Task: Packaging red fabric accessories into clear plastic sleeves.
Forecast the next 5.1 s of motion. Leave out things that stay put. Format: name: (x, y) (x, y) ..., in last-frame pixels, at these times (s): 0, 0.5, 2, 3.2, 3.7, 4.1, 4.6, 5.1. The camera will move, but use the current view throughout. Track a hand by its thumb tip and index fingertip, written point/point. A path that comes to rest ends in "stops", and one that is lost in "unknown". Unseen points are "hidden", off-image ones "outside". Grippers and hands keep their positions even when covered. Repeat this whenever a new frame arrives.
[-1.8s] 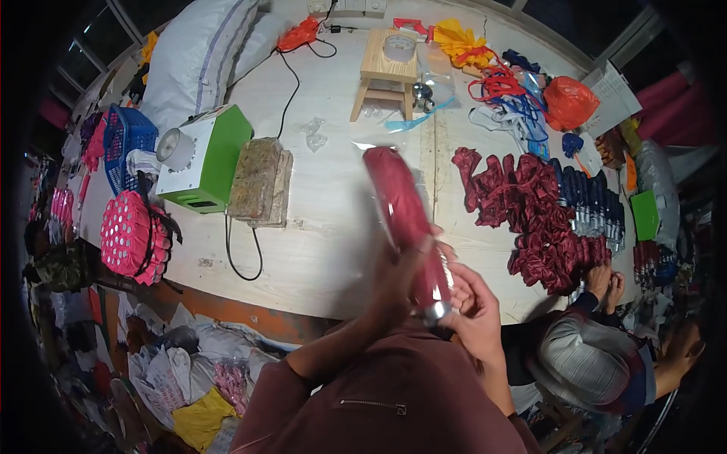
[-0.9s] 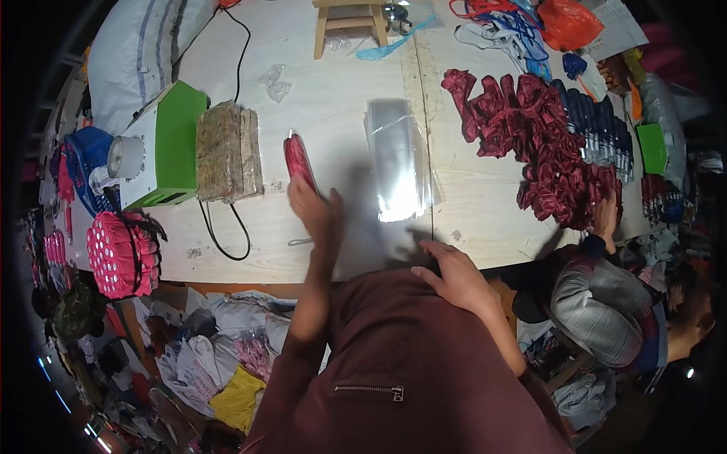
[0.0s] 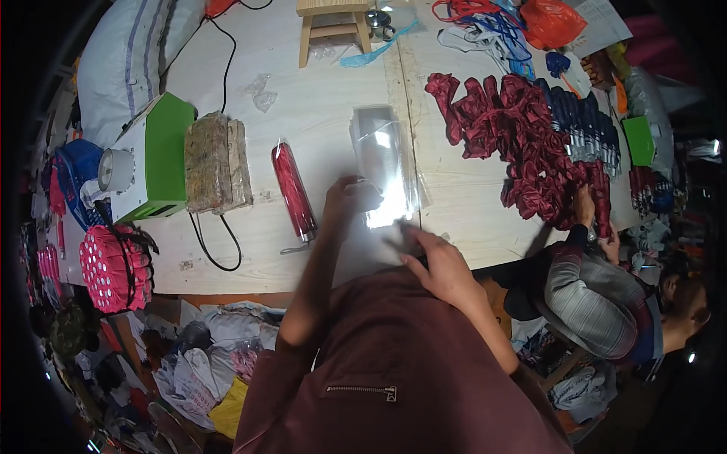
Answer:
clear plastic sleeve: (381, 173) (404, 177) hidden (422, 226) (430, 230) (425, 223) (411, 213) (372, 184)
left hand: (367, 187)/(368, 188) (385, 209)/(390, 202) unknown
right hand: (408, 257)/(415, 233) (443, 217)/(415, 242) (439, 252)/(462, 246) (436, 250)/(459, 241) (437, 248)/(459, 243) (436, 251)/(458, 244) (437, 250)/(456, 250) (442, 256)/(463, 254)

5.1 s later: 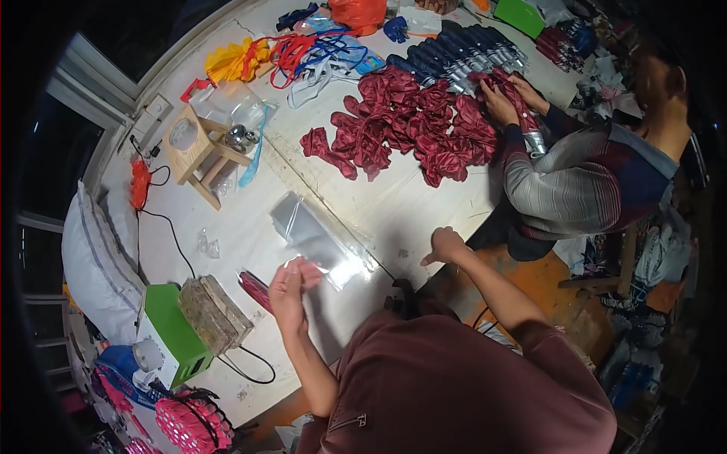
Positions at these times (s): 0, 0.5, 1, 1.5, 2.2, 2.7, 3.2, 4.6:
clear plastic sleeve: (316, 259) (280, 273) (285, 273) stops
red fabric umbrella cover: hidden hidden (359, 153) (335, 234) (343, 234) (392, 247) (375, 217) (386, 175)
left hand: (293, 266)/(301, 261) (280, 295)/(261, 290) (325, 271)/(317, 254) (334, 246)/(327, 236) (361, 266)/(357, 256) (384, 256)/(387, 259) (372, 217)/(382, 218) (377, 174)/(378, 173)
right hand: (425, 264)/(442, 248) (392, 207)/(399, 206) (362, 171)/(369, 169) (341, 238)/(336, 232) (387, 252)/(372, 243) (425, 253)/(421, 248) (422, 224)/(412, 213) (514, 103)/(518, 103)

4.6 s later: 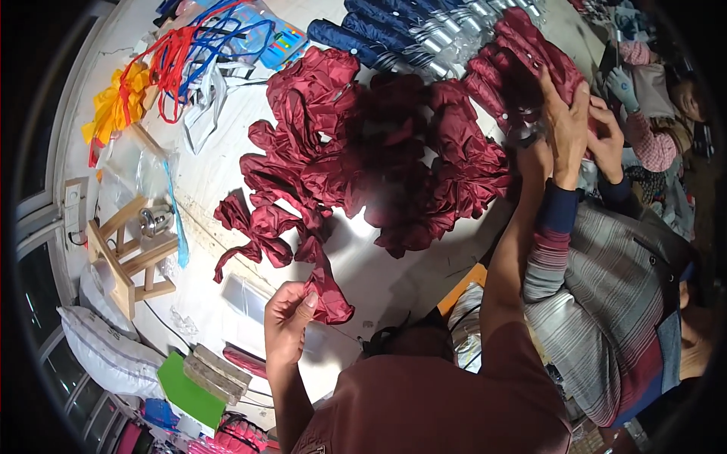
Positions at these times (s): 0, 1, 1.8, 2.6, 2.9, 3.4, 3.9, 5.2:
red fabric umbrella cover: (326, 293) (200, 307) (209, 401) (233, 432) (232, 442) (218, 434) (229, 426) (243, 406)
red folded umbrella with silver handle: (513, 100) (295, 357) (286, 424) (300, 431) (300, 437) (292, 436) (294, 438) (263, 409)
left hand: (314, 298)/(315, 293) (199, 330)/(198, 318) (207, 409)/(206, 402) (237, 438)/(231, 428) (246, 451)/(238, 435) outside/(230, 415) (280, 448)/(270, 418) (306, 433)/(297, 404)
right hand: (533, 103)/(539, 99) (380, 375)/(372, 337) (355, 432)/(333, 407) (368, 421)/(353, 413) (362, 426)/(350, 420) (345, 434)/(338, 426) (351, 452)/(340, 446) (327, 433)/(326, 426)

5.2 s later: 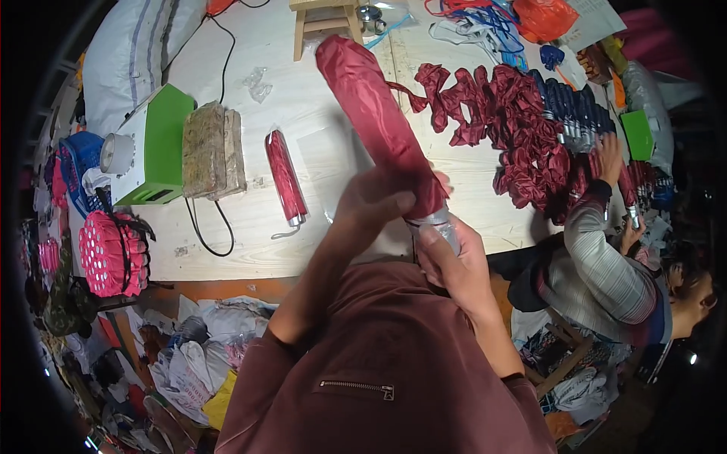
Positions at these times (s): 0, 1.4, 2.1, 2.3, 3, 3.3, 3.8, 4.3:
clear plastic sleeve: (323, 165) (323, 165) (331, 167) (353, 170) (434, 171) (444, 150) (438, 60) (504, 86)
red fabric umbrella cover: (376, 123) (440, 204) (423, 183) (434, 179) (450, 184) (478, 189) (458, 220) (467, 210)
red folded umbrella with silver handle: (392, 148) (443, 213) (424, 191) (435, 187) (450, 192) (478, 198) (460, 226) (468, 216)
left hand: (411, 212)/(426, 179) (372, 205)/(366, 211) (322, 225)/(317, 231) (327, 221)/(326, 216) (372, 154)/(387, 145) (383, 130)/(400, 120) (425, 53)/(437, 49) (452, 74)/(452, 68)
right hand: (426, 236)/(417, 236) (440, 238)/(439, 243) (422, 224)/(421, 229) (426, 220)/(426, 226) (438, 243)/(441, 234) (452, 262)/(462, 244) (455, 291)/(486, 265) (457, 284)/(486, 257)

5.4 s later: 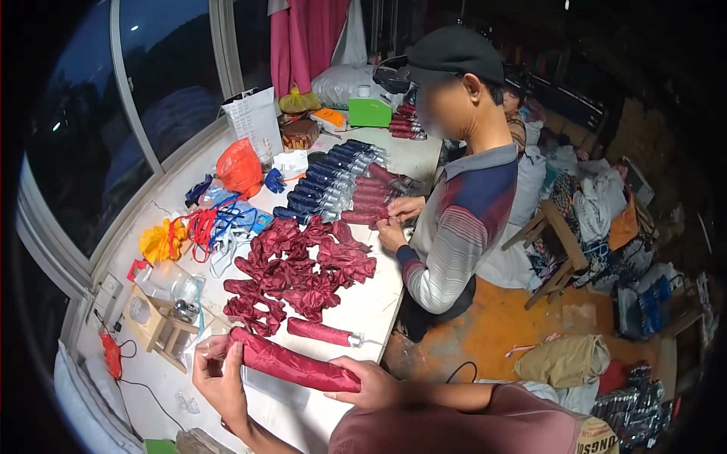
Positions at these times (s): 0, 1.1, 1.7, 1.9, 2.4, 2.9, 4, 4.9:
clear plastic sleeve: (222, 337) (247, 349) (265, 381) (266, 380) (249, 366) (261, 378) (248, 437) (248, 437)
red fabric umbrella cover: (293, 363) (271, 357) (265, 381) (266, 380) (250, 366) (261, 378) (249, 438) (249, 438)
red folded umbrella with silver handle: (298, 365) (277, 359) (272, 384) (273, 383) (257, 369) (267, 381) (251, 439) (251, 439)
left hand: (234, 351)/(226, 350) (267, 374)/(254, 352) (232, 365)/(239, 350) (234, 367)/(241, 353) (254, 366)/(260, 356) (271, 375)/(276, 371) (287, 402)/(283, 404) (282, 404)/(283, 399)
right hand: (332, 393)/(329, 367) (309, 389)/(309, 368) (327, 416)/(295, 390) (329, 412)/(296, 383) (307, 396)/(304, 382) (317, 395)/(315, 394) (310, 399)/(308, 396) (343, 354)/(344, 343)

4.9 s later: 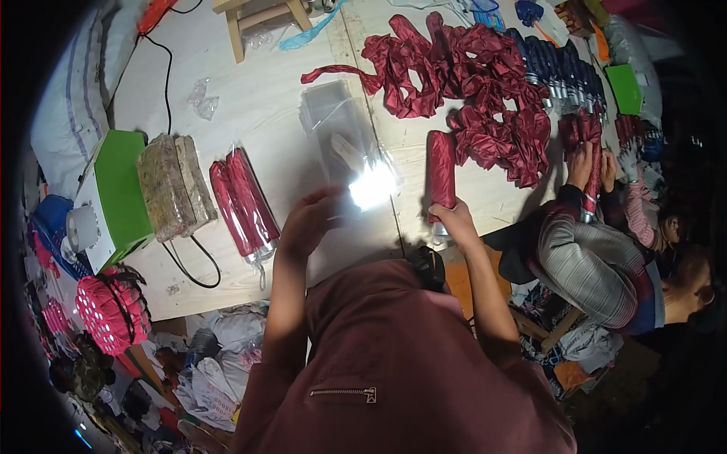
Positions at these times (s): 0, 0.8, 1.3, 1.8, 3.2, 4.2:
red folded umbrella in fabric cover: (441, 182) (476, 218) (427, 241) (446, 224) (400, 209) (220, 203)
clear plastic sleeve: (344, 153) (370, 116) (407, 108) (443, 121) (359, 166) (217, 202)
left hand: (334, 196)/(338, 188) (361, 134)/(386, 120) (393, 132)/(418, 121) (404, 171)/(409, 136) (403, 208)/(410, 174) (245, 223)/(217, 206)
right hand: (435, 208)/(442, 197) (452, 285)/(472, 252) (438, 302)/(460, 266) (447, 289)/(471, 254) (422, 284)/(425, 240) (387, 274)/(384, 242)

